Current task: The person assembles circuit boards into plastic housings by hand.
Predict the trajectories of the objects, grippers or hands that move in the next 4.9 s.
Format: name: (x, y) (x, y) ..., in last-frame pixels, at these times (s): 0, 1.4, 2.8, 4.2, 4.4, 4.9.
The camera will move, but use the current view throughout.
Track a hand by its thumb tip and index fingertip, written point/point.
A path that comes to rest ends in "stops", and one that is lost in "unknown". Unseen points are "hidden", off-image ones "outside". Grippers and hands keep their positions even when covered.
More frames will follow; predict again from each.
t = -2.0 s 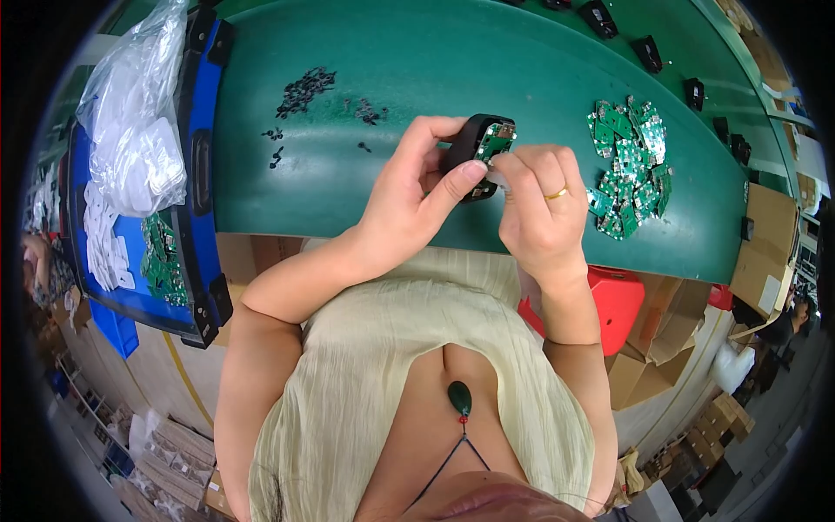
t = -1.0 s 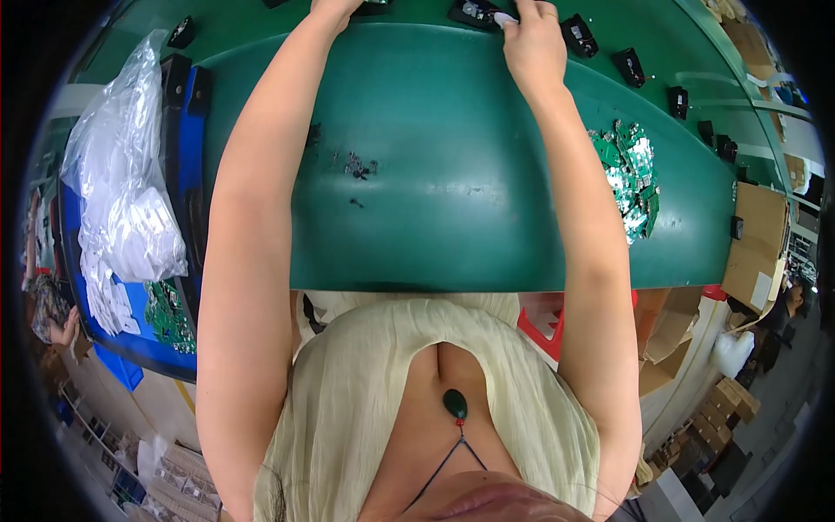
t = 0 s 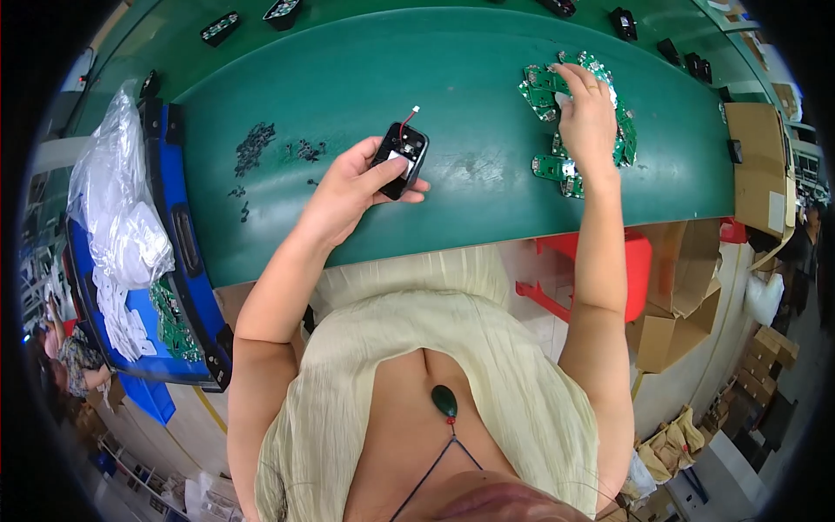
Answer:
black plastic housing: (399, 161) (413, 152) (392, 179) (388, 163) (385, 168) (383, 177)
green circuit board: hidden (445, 130) (415, 167) (409, 158) stops
left hand: (405, 152)/(411, 147) (406, 142)/(407, 132) (409, 163)/(410, 129) (398, 166)/(396, 125) (393, 170)/(392, 117) (395, 175)/(390, 123)
right hand: (566, 93)/(558, 68) (463, 132)/(459, 128) (439, 169)/(438, 151) (437, 172)/(435, 154) (436, 181)/(430, 160) (437, 182)/(426, 157)

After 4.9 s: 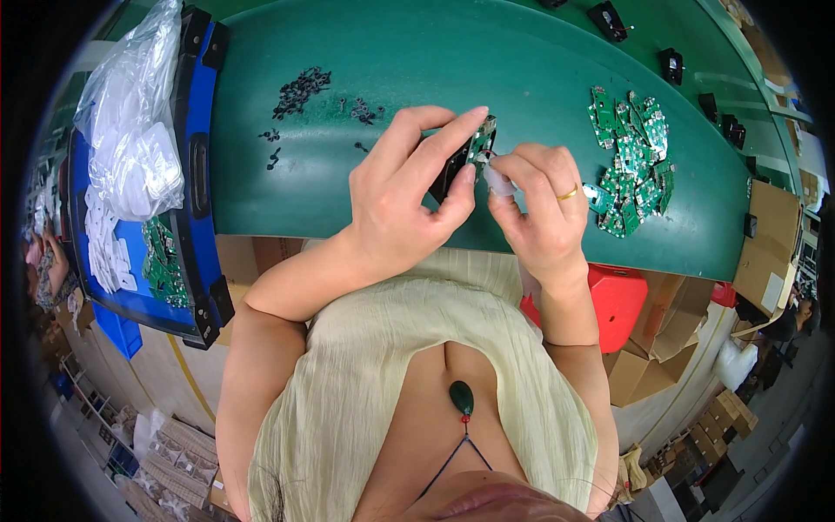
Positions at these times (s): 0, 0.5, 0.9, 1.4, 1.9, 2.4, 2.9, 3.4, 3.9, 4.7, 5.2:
black plastic housing: (454, 164) (450, 171) (466, 147) (468, 150) (448, 168) (444, 156) (467, 150) (455, 151) outside outside outside
green circuit board: (481, 147) (481, 154) (473, 146) (481, 150) (451, 182) (438, 180) (467, 163) (464, 151) (371, 0) outside outside
black plastic housing: hidden hidden hidden hidden hidden hidden hidden hidden hidden (462, 15) (450, 169)
left hand: (463, 165)/(482, 113) (461, 171)/(484, 119) (457, 156)/(461, 105) (466, 168)/(480, 128) (451, 161)/(460, 145) (446, 158)/(447, 139) (435, 147)/(464, 131) (451, 163)/(455, 130) outside outside (444, 160)/(452, 152)
right hand: (497, 183)/(502, 158) (497, 192)/(499, 166) (499, 168)/(529, 123) (484, 159)/(503, 125) (480, 190)/(498, 151) (470, 209)/(454, 180) (485, 173)/(487, 163) (478, 164)/(476, 154) (515, 47)/(515, 25) (477, 27)/(467, 11) (594, 109)/(619, 94)

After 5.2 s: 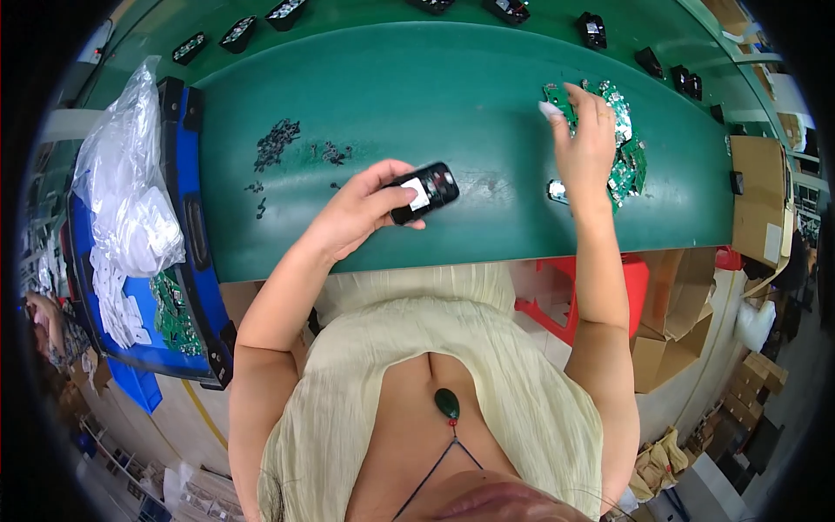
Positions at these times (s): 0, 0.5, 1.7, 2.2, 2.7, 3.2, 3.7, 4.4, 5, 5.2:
black plastic housing: (423, 192) (417, 172) (422, 202) (415, 165) (420, 193) (422, 183) (415, 187) (422, 172) (426, 173) (429, 186)
green circuit board: hidden (525, 111) (440, 185) (433, 162) (440, 194) (434, 183) (436, 181) (434, 174) (433, 171) (435, 179)
left hand: (414, 185)/(422, 176) (414, 162)/(419, 149) (438, 182)/(441, 164) (433, 178)/(438, 167) (433, 175)/(436, 172) (420, 187)/(427, 139) (423, 194)/(426, 142) (422, 185)/(422, 141) (428, 189)/(427, 142) (420, 187)/(428, 153)
right hand: (550, 107)/(571, 86) (546, 130)/(542, 116) (455, 181)/(457, 162) (465, 185)/(457, 174) (457, 180)/(454, 168) (461, 194)/(459, 179) (469, 202)/(455, 181) (457, 192)/(482, 133) (442, 178)/(451, 141) (458, 188)/(469, 150)

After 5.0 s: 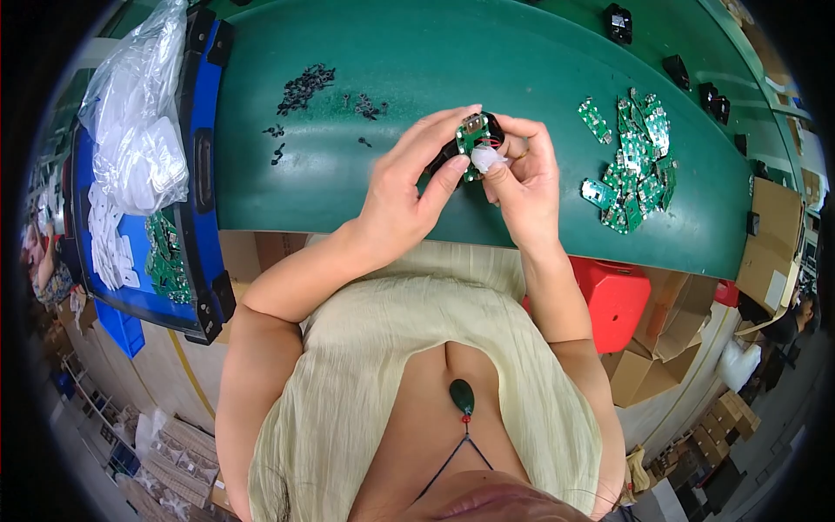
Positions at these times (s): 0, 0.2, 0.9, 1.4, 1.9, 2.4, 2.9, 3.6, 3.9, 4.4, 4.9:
black plastic housing: (467, 144) (463, 158) (458, 146) (472, 144) (470, 149) (380, 18) hidden hidden hidden hidden hidden
green circuit board: (474, 144) (471, 153) (452, 172) (483, 154) (478, 149) (382, 18) hidden hidden hidden hidden hidden
black plastic housing: hidden hidden hidden hidden hidden hidden outside (473, 140) (476, 151) (486, 183) (480, 164)
green circuit board: (595, 120) (595, 120) (595, 120) (595, 120) (595, 120) (595, 120) (595, 120) (595, 120) (586, 120) (522, 148) (486, 116)
left hand: (466, 161)/(475, 112) (456, 158)/(467, 125) (461, 148)/(466, 122) (448, 135)/(475, 119) (458, 151)/(474, 123) outside outside (461, 139)/(479, 119) (465, 141)/(483, 126) (480, 171)/(507, 154) (479, 154)/(500, 140)
right hand: (480, 153)/(495, 117) (494, 166)/(512, 130) (475, 189)/(473, 166) (491, 163)/(496, 157) (484, 159)/(487, 156) (495, 74)/(494, 54) outside (520, 125)/(519, 108) (593, 142)/(607, 126) (552, 151)/(545, 130) (511, 145)/(507, 124)

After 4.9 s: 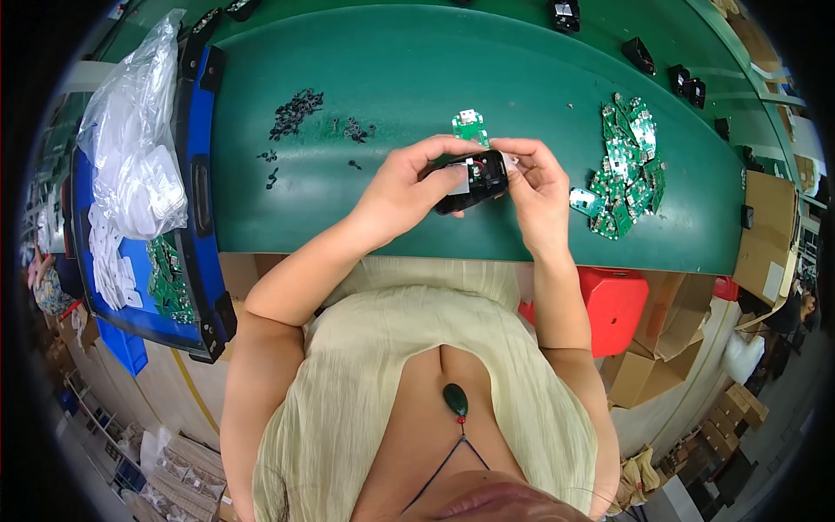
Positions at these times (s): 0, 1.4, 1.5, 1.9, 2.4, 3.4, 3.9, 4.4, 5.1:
black plastic housing: (467, 180) (447, 162) (447, 162) (444, 164) (443, 182) (429, 159) (447, 176) (442, 161) (431, 162)
green circuit board: (471, 133) (461, 153) (463, 153) (465, 160) (468, 183) (468, 148) (468, 172) (467, 155) (464, 153)
left hand: (466, 171)/(486, 155) (435, 148)/(451, 130) (434, 149)/(450, 129) (455, 162)/(462, 136) (464, 173)/(467, 161) (457, 161)/(464, 156) (462, 158)/(460, 154) (455, 151)/(456, 119) (442, 149)/(457, 110)
right hand: (498, 159)/(492, 139) (492, 176)/(494, 155) (494, 176)/(495, 155) (485, 182)/(490, 157) (474, 171)/(479, 160) (493, 170)/(488, 155) (482, 167)/(484, 156) (492, 169)/(495, 154) (488, 176)/(486, 155)

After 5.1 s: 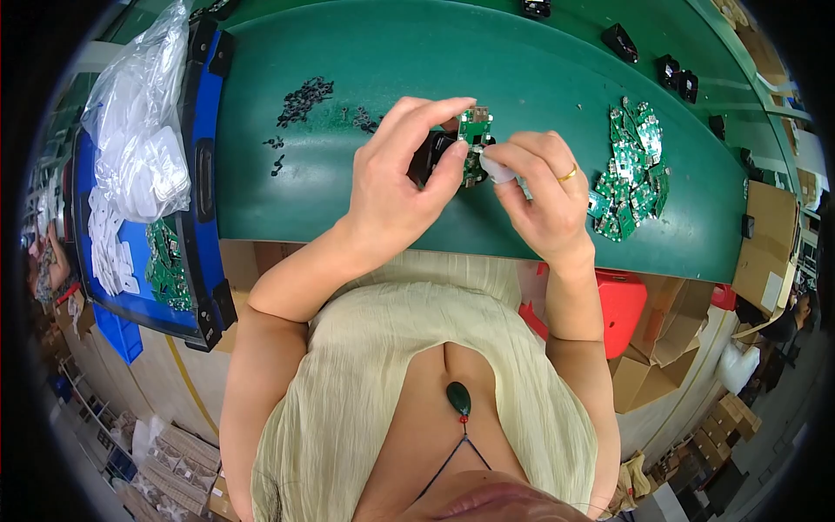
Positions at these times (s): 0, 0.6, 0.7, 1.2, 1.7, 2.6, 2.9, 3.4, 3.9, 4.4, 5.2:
black plastic housing: (441, 154) (439, 152) (440, 151) (448, 156) (442, 150) (459, 148) (456, 144) (449, 149) (445, 175) (435, 168) (436, 182)
green circuit board: (475, 146) (476, 143) (477, 144) (482, 144) (470, 141) (473, 134) (487, 139) (462, 134) (472, 158) (464, 151) (468, 177)
left hand: (452, 141)/(470, 103) (462, 143)/(474, 104) (463, 144)/(475, 101) (466, 146)/(484, 105) (458, 140)/(472, 100) (457, 135)/(461, 95) (462, 148)/(456, 89) (444, 140)/(440, 111) (463, 168)/(473, 146) (450, 152)/(463, 129) (459, 167)/(468, 141)
right hand: (497, 170)/(497, 149) (496, 170)/(491, 150) (500, 165)/(495, 143) (497, 157)/(499, 157) (490, 155)/(489, 152) (483, 161)/(504, 121) (489, 157)/(510, 124) (484, 161)/(494, 131) (491, 170)/(489, 152) (491, 160)/(490, 147) (485, 165)/(484, 154)

